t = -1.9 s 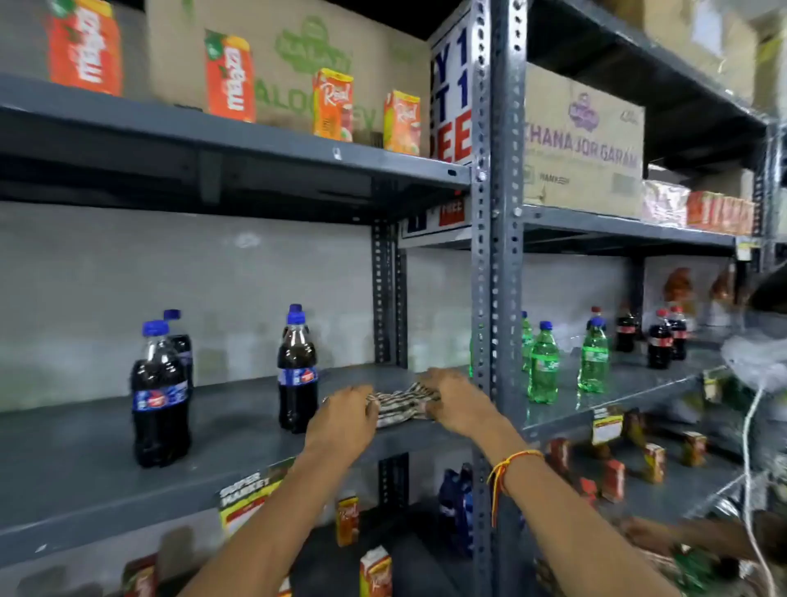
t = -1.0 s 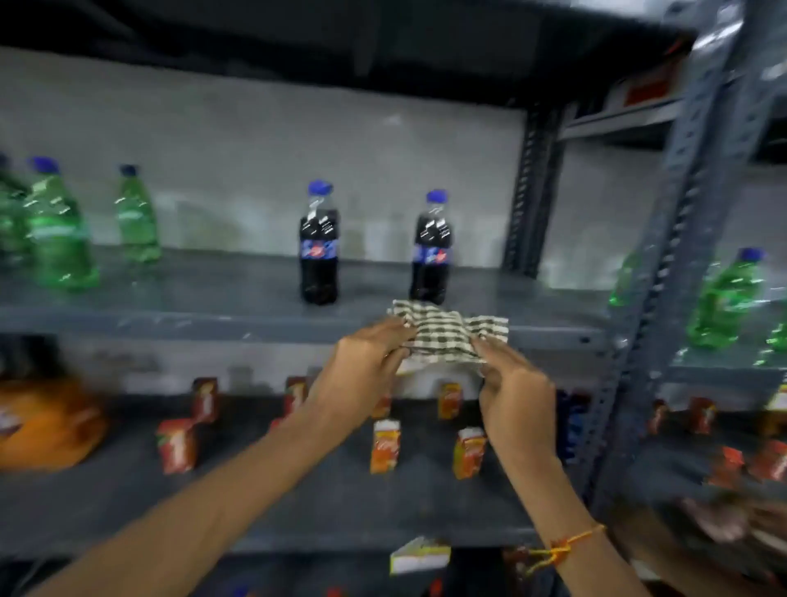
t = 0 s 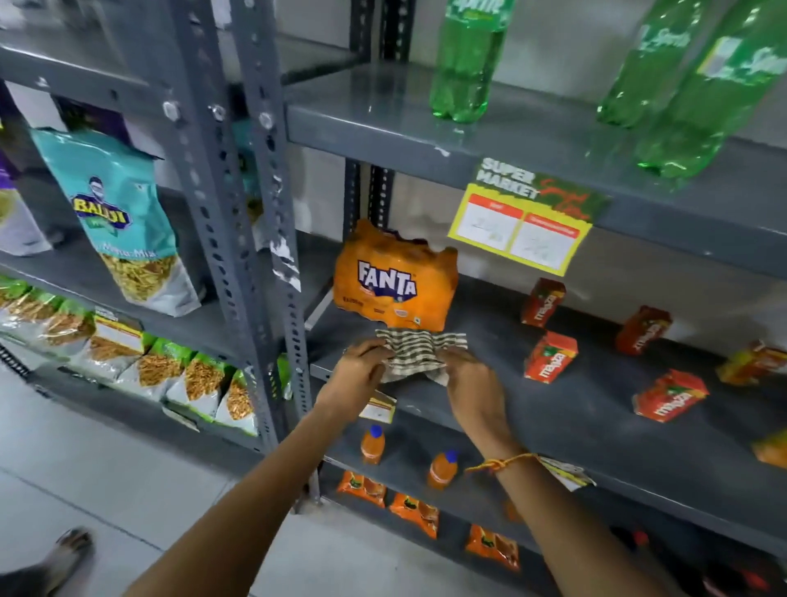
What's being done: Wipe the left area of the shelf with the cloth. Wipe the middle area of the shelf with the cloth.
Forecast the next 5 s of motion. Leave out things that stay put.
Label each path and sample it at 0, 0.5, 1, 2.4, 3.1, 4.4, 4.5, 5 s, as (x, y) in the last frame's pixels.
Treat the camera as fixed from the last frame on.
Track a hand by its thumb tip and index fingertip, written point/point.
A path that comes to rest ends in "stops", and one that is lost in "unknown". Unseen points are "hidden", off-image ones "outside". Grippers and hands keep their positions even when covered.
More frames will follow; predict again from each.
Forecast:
checkered cloth: (418, 353) (415, 363) (444, 393) (558, 437) (666, 482) (773, 510) (712, 484) outside
left hand: (375, 367)/(388, 356) (352, 348)/(349, 324) (361, 351)/(356, 333) (463, 393)/(456, 366) (506, 413)/(495, 382) (661, 470)/(630, 436) (655, 471)/(630, 437) (690, 484)/(655, 446)
right hand: (452, 370)/(437, 351) (391, 373)/(391, 346) (430, 399)/(406, 376) (576, 449)/(551, 424) (673, 499)/(665, 467) (780, 523)/(771, 505) (725, 495)/(706, 461) outside

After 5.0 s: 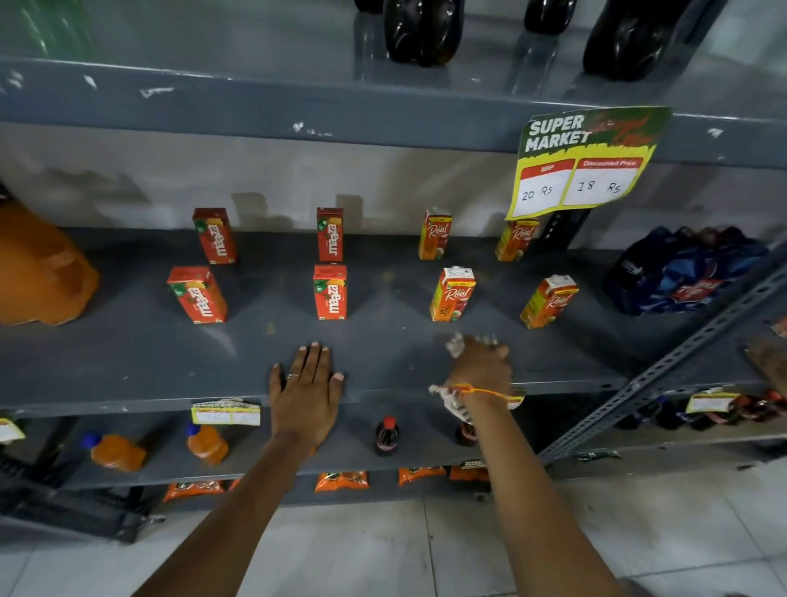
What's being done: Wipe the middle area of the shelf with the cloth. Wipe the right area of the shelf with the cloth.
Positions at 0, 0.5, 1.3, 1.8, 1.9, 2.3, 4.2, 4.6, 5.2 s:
checkered cloth: (469, 361) (548, 375) (554, 360) (599, 278) (585, 250) (549, 259) hidden (482, 282) (504, 373)
left hand: (336, 372)/(325, 346) (389, 371)/(379, 345) (486, 367)/(478, 341) (495, 353)/(490, 336) (496, 352)/(491, 336) (496, 351)/(490, 333) (420, 354)/(419, 343) (423, 352)/(419, 342) (419, 359)/(419, 344)
right hand: (457, 369)/(465, 346) (544, 366)/(542, 351) (565, 371)/(553, 349) (605, 292)/(603, 259) (591, 264)/(582, 237) (552, 262)/(545, 252) unknown

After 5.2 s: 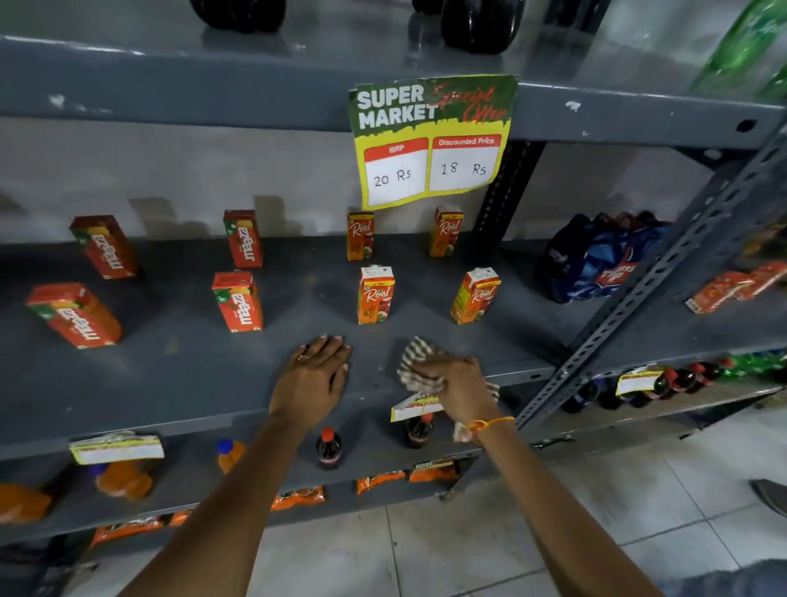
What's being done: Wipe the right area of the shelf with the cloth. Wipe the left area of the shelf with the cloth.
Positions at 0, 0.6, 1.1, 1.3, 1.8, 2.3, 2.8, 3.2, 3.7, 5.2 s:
checkered cloth: (430, 373) (353, 367) (288, 224) (292, 244) (299, 287) (321, 379) (381, 348) (278, 422) (254, 366) (179, 259)
left hand: (340, 367)/(343, 350) (280, 384)/(283, 372) (250, 376)/(256, 368) (250, 378)/(257, 368) (249, 376)/(253, 369) (247, 377)/(251, 370) (246, 376)/(251, 371) (211, 361)/(224, 353) (85, 408)/(115, 383) (41, 398)/(69, 370)
right hand: (431, 385)/(410, 365) (361, 378)/(328, 358) (295, 271)/(300, 263) unknown

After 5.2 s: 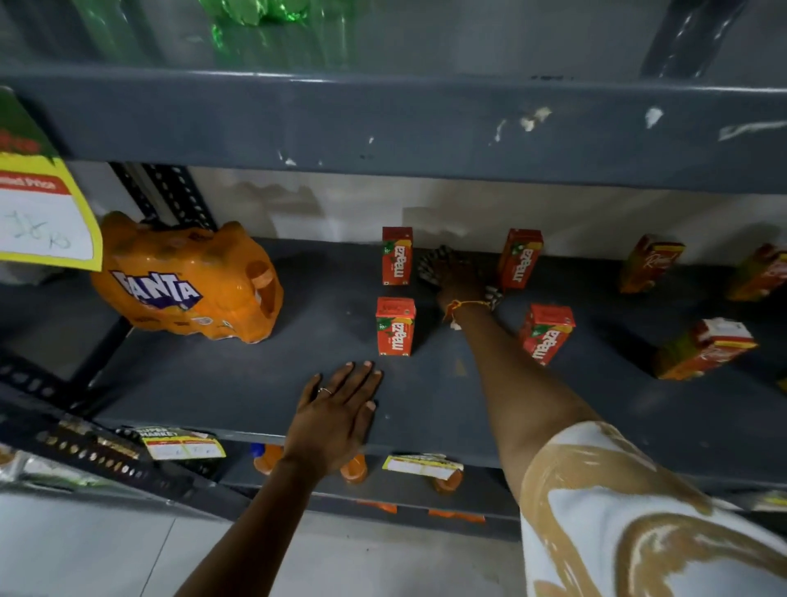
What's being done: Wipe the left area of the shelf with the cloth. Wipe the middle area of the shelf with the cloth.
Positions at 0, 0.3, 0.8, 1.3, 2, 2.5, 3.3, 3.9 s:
checkered cloth: (448, 272) (445, 315) (473, 445) (402, 409) (333, 429) (326, 388) (316, 335) (322, 375)
left hand: (367, 402)/(375, 374) (366, 402)/(373, 371) (369, 400)/(374, 366) (348, 404)/(348, 366) (271, 392)/(287, 375) (246, 381)/(253, 360) (240, 376)/(249, 353) (185, 404)/(194, 371)
right hand: (441, 287)/(438, 253) (440, 339)/(430, 297) (522, 463)/(468, 431) (429, 426)/(379, 400) (358, 441)/(302, 423) unknown

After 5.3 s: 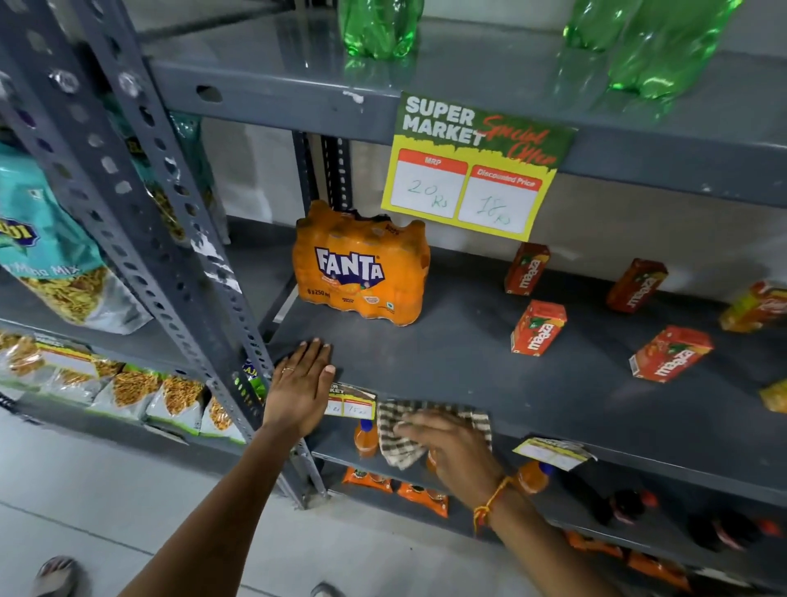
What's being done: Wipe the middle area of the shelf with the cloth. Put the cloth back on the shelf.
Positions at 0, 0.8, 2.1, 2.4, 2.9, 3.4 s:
checkered cloth: (424, 431) (364, 355) (430, 362) (750, 427) hidden outside
left hand: (327, 367)/(324, 342) (315, 360)/(311, 343) (389, 347)/(384, 340) (642, 399)/(636, 377) unknown
right hand: (447, 443)/(400, 422) (365, 372)/(341, 339) (462, 347)/(479, 345) outside unknown

